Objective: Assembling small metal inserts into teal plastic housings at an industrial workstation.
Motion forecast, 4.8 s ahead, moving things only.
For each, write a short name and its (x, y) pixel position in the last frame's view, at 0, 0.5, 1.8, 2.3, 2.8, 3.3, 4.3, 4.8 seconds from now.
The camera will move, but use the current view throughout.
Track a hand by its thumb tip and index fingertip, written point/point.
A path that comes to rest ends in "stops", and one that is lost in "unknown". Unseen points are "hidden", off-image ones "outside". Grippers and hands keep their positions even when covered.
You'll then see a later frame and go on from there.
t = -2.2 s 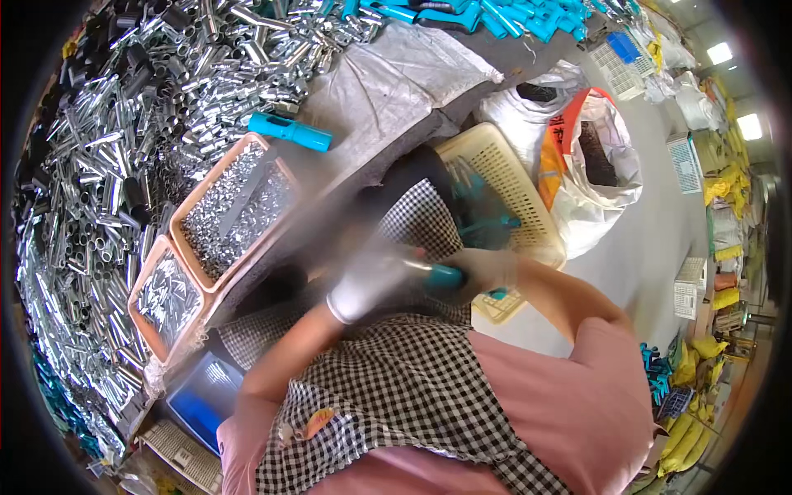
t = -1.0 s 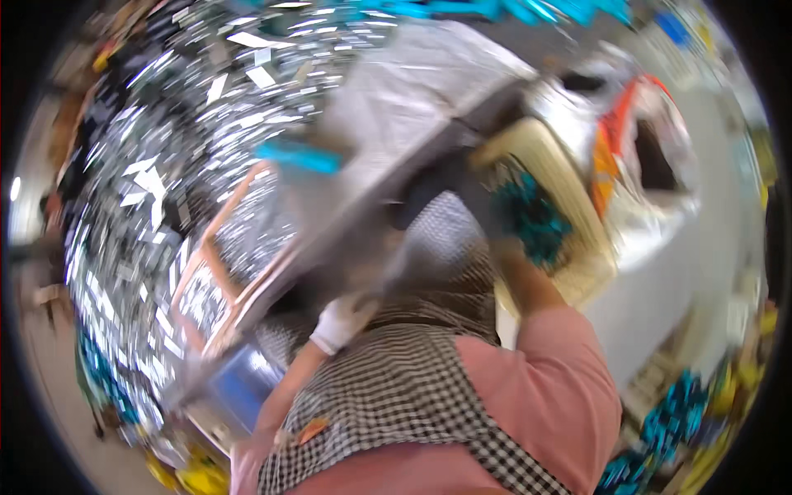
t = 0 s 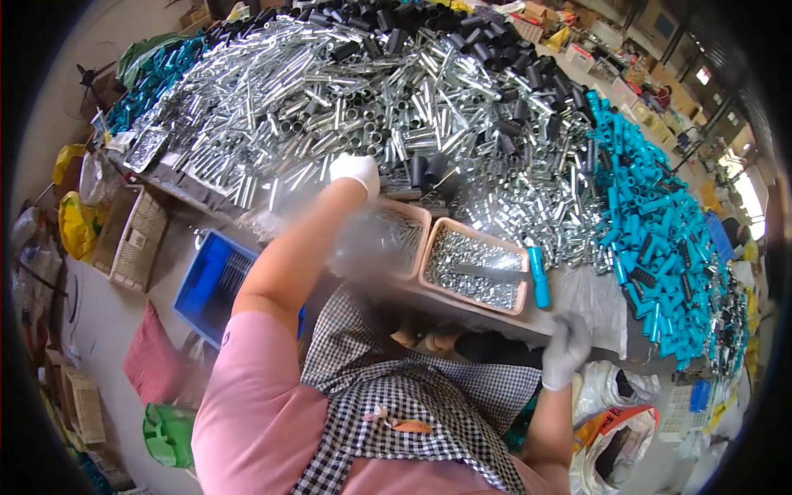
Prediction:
steel barrel tube: hidden hidden (464, 337) (509, 325) (501, 318) (455, 345) (416, 346) (423, 340)
dark metal cylindrical insert: hidden hidden hidden hidden (412, 266) (435, 339) (395, 344) (399, 331)
left hand: (366, 185)/(362, 178) (391, 219)/(390, 215) (454, 348)/(492, 316) (433, 199)/(423, 189) (416, 282)/(423, 269) (439, 355)/(444, 335) (284, 288)/(275, 290) (274, 310)/(272, 308)
right hand: (561, 323)/(558, 317) (436, 141)/(451, 129) (466, 368)/(458, 307) (523, 318)/(492, 318) (490, 326)/(494, 305) (451, 353)/(454, 316) (416, 362)/(418, 343) (413, 355)/(418, 336)

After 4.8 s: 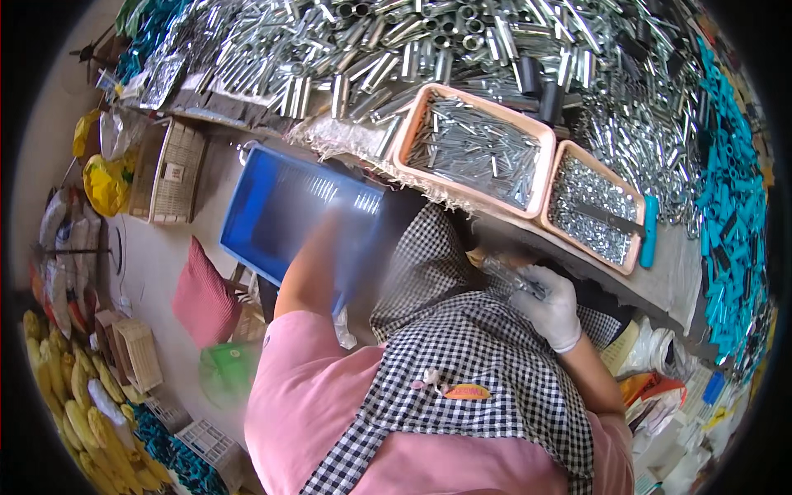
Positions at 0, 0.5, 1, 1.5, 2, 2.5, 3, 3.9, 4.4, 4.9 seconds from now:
straight teal plastic housing: (648, 231) (648, 231) (648, 231) (648, 231) (648, 231) (674, 210) (562, 265) (546, 280) (560, 275) (555, 288)
steel barrel tube: (525, 283) (519, 282) (532, 290) (538, 301) (576, 317) (606, 315) (590, 308) hidden hidden hidden
dark metal cylindrical insert: (497, 269) (495, 266) (513, 274) (520, 283) (561, 299) (603, 289) (577, 289) hidden hidden hidden
slim metal pin with spring: (344, 196) (368, 194) (491, 255) (504, 267) hidden hidden hidden hidden hidden hidden
left hand: (332, 221)/(329, 218) (381, 210)/(380, 207) (483, 244)/(488, 245) (505, 266)/(505, 266) (612, 221)/(634, 194) (659, 209)/(675, 197) (528, 266)/(566, 245) (513, 232)/(536, 208) (514, 162)/(519, 158) (542, 275)/(549, 278)
right hand: (512, 301)/(518, 277) (516, 296)/(526, 275) (533, 302)/(544, 285) (536, 314)/(549, 295) (567, 329)/(582, 314) (597, 327)/(607, 318) (584, 322)/(595, 308) (545, 312)/(549, 295) (555, 302)/(569, 291) (543, 300)/(563, 283)

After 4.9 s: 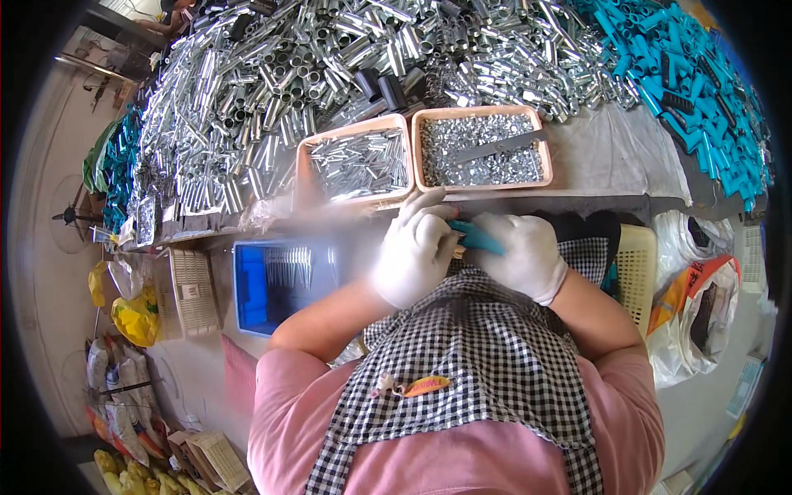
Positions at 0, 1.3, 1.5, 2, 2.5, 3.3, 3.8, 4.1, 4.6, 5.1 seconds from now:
straight teal plastic housing: (474, 238) (499, 219) (499, 211) (495, 214) (491, 254) (509, 198) (500, 217) (489, 237) (487, 252) (510, 189)
steel barrel tube: hidden hidden hidden hidden hidden (539, 264) (533, 268) (526, 280) (529, 270) (532, 261)
left hand: (448, 233)/(445, 231) (446, 169)/(439, 155) (451, 159)/(441, 156) (474, 213)/(474, 200) (454, 260)/(472, 239) (447, 152)/(440, 148) (478, 203)/(473, 193) (475, 244)/(480, 217) (463, 267)/(466, 237) (412, 93)/(380, 77)
right hand: (467, 255)/(480, 230) (526, 252)/(526, 219) (523, 243)/(525, 211) (509, 238)/(513, 207) (509, 280)/(494, 239) (527, 222)/(511, 196) (517, 219)/(491, 206) (503, 258)/(482, 220) (497, 280)/(491, 226) (531, 209)/(509, 189)

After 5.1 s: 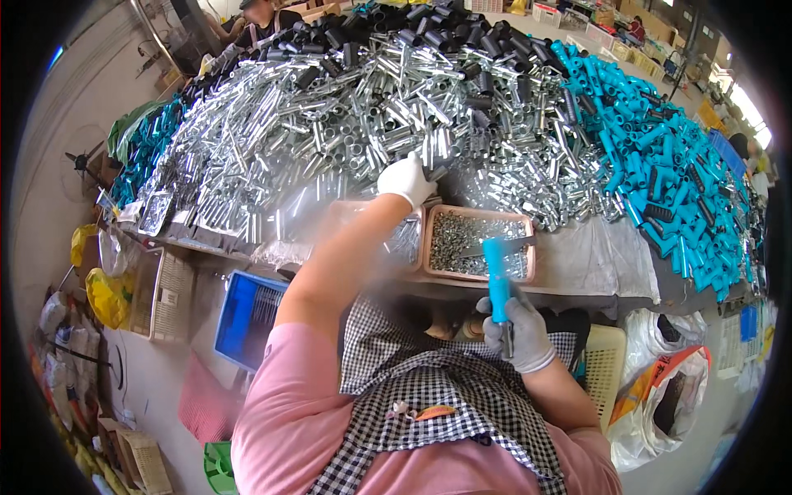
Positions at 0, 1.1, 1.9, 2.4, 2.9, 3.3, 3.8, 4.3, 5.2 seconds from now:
straight teal plastic housing: (497, 280) (420, 326) (407, 314) (405, 309) (409, 302) (432, 309) (452, 267) (451, 270) (438, 258)
steel barrel tube: (506, 340) (426, 357) (406, 347) (402, 343) hidden hidden hidden hidden hidden
black ribbed grip sleeve: (421, 172) (406, 290) (402, 287) (400, 287) (412, 288) (444, 303) (462, 260) (457, 258) (440, 247)
left hand: (433, 186)/(410, 165) (401, 251)/(418, 265) (415, 300)/(425, 311) (422, 306)/(421, 311) (430, 309)/(422, 300) (439, 317)/(432, 300) (470, 280)/(457, 261) (465, 283)/(466, 265) (454, 269)/(465, 253)
right hand: (512, 297)/(496, 280) (422, 323)/(415, 328) (369, 184)/(370, 187) (386, 185)/(386, 181) (427, 173)/(422, 160) (465, 306)/(462, 289) (541, 234)/(542, 199) (569, 113)/(586, 97) (576, 110)/(587, 94)

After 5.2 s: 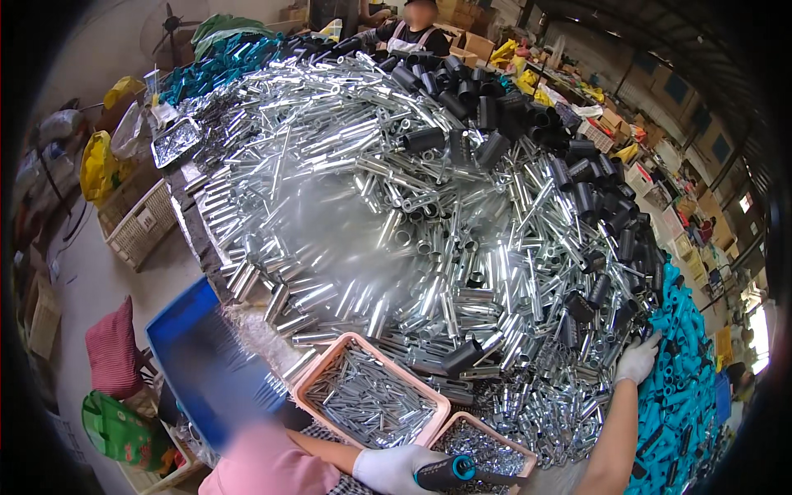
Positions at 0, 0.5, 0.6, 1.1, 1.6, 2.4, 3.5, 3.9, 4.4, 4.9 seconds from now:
straight teal plastic housing: (431, 476) (430, 471) (430, 471) (429, 473) (427, 474) (427, 460) (423, 464) (415, 478) outside outside
black ribbed grip sleeve: (442, 474) (442, 466) (442, 467) (441, 469) (439, 470) (444, 450) (449, 443) (440, 479) outside outside
teal pistol-grip handle: hidden hidden hidden hidden hidden hidden (629, 367) outside outside outside
left hand: outside/(460, 484) outside/(445, 484) outside/(444, 486) outside/(435, 487) outside/(436, 485) (438, 486)/(440, 474) (444, 476)/(441, 470) outside/(428, 481) outside outside/(385, 490)
right hand: (640, 340)/(660, 331) (638, 339)/(658, 331) (638, 338)/(658, 331) (638, 338)/(658, 330) (639, 339)/(658, 331) (633, 339)/(651, 333) (616, 377)/(628, 370) outside/(589, 471) outside outside

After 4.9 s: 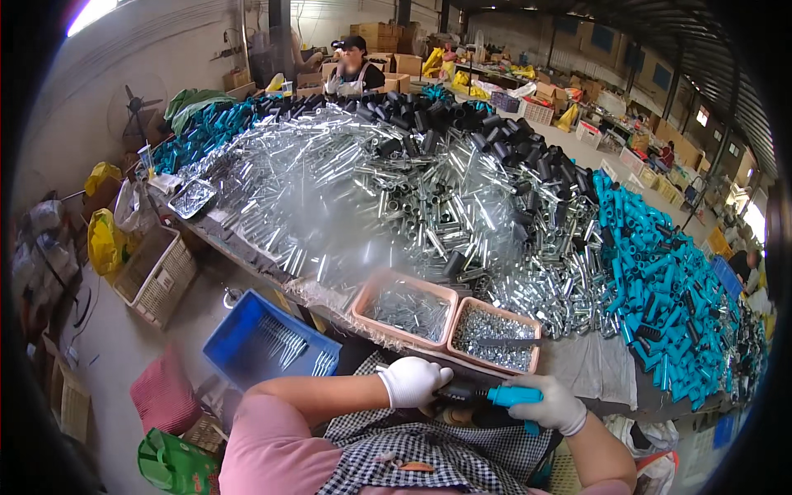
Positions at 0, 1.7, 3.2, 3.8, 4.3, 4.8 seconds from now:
straight teal plastic housing: (442, 391) (430, 390) (422, 416) (418, 421) (424, 409) (466, 321)
black ribbed grip sleeve: (462, 392) (444, 394) (437, 418) (432, 425) (435, 411) (472, 357)
teal pistol-grip handle: (525, 400) (484, 412) (488, 414) (480, 415) (481, 397) (479, 403)
left hand: (438, 400)/(438, 380) (419, 390)/(421, 378) (427, 409)/(431, 397) (406, 433)/(412, 428) (412, 426)/(412, 418) (457, 306)/(468, 279)
right hand: (510, 415)/(504, 390) (475, 398)/(461, 399) (517, 372)/(509, 352) (468, 436)/(460, 412) (468, 412)/(452, 392) (458, 410)/(491, 355)

